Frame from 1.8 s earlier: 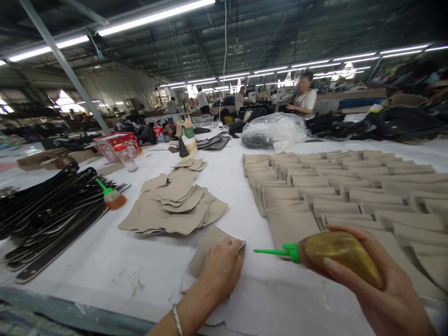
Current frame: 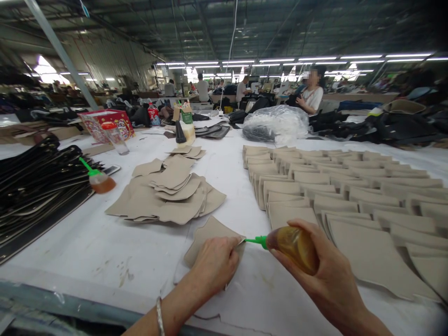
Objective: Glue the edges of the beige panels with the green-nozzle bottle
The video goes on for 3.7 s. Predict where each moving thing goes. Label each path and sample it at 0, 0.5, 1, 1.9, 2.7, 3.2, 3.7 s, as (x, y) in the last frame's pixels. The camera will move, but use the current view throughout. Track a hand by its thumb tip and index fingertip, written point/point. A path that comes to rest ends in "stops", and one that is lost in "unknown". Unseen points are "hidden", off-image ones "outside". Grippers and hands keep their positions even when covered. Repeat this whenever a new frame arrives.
glue bottle with green nozzle: (292, 247) (292, 251) (293, 257) (295, 270) (293, 288) (290, 287) (293, 273)
left hand: (231, 253)/(245, 248) (234, 254)/(245, 247) (233, 253)/(246, 245) (231, 252)/(242, 239) stops
right hand: (279, 249)/(290, 228) (280, 251)/(291, 230) (279, 254)/(290, 233) (284, 273)/(291, 251) (287, 286)/(291, 258) (284, 285)/(288, 257) (285, 272)/(290, 247)

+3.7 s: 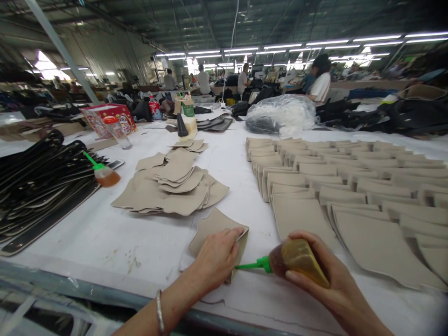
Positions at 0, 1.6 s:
glue bottle with green nozzle: (297, 262) (383, 282)
left hand: (236, 242)/(246, 232) (211, 231)/(212, 220)
right hand: (289, 261)/(294, 238) (412, 267)/(373, 256)

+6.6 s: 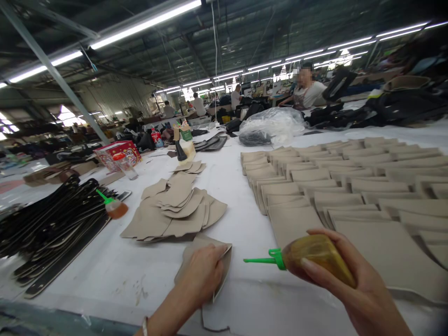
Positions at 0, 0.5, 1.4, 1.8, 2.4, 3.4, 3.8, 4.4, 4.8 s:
glue bottle with green nozzle: (315, 260) (270, 245) (270, 241) (271, 243) (268, 259) (271, 262) (272, 259) (270, 248) (274, 253)
right hand: (303, 257)/(310, 235) (260, 247)/(269, 225) (259, 243)/(270, 225) (259, 244)/(271, 227) (257, 263)/(266, 242) (263, 266)/(268, 242) (264, 266)/(269, 241) (262, 253)/(268, 231) (262, 257)/(273, 236)

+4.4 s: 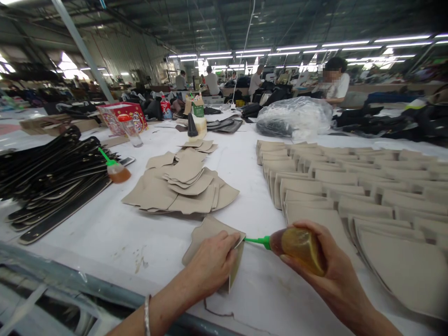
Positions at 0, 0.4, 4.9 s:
glue bottle with green nozzle: (298, 247) (300, 253) (382, 275)
beige panel: (213, 245) (214, 244) (427, 287)
right hand: (286, 250)/(296, 228) (287, 255)/(298, 234) (377, 267)/(375, 243)

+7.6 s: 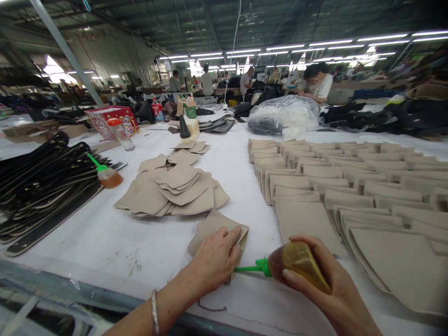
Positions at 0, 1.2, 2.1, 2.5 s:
glue bottle with green nozzle: (297, 266) (305, 248) (307, 246) (303, 251)
right hand: (287, 265)/(294, 244) (295, 251)/(305, 229) (296, 246)/(307, 227) (293, 249)/(303, 232)

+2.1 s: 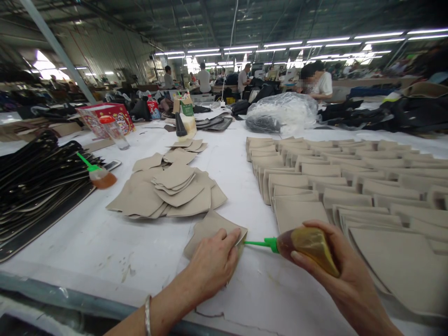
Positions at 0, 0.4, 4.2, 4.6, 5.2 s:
glue bottle with green nozzle: (306, 248) (302, 253) hidden (387, 302) (337, 273)
beige panel: hidden hidden (218, 249) (218, 248) (210, 244)
left hand: (234, 245)/(241, 232) (233, 245)/(241, 233) (222, 279)/(231, 267) (219, 285)/(227, 269) (224, 260)/(230, 258)

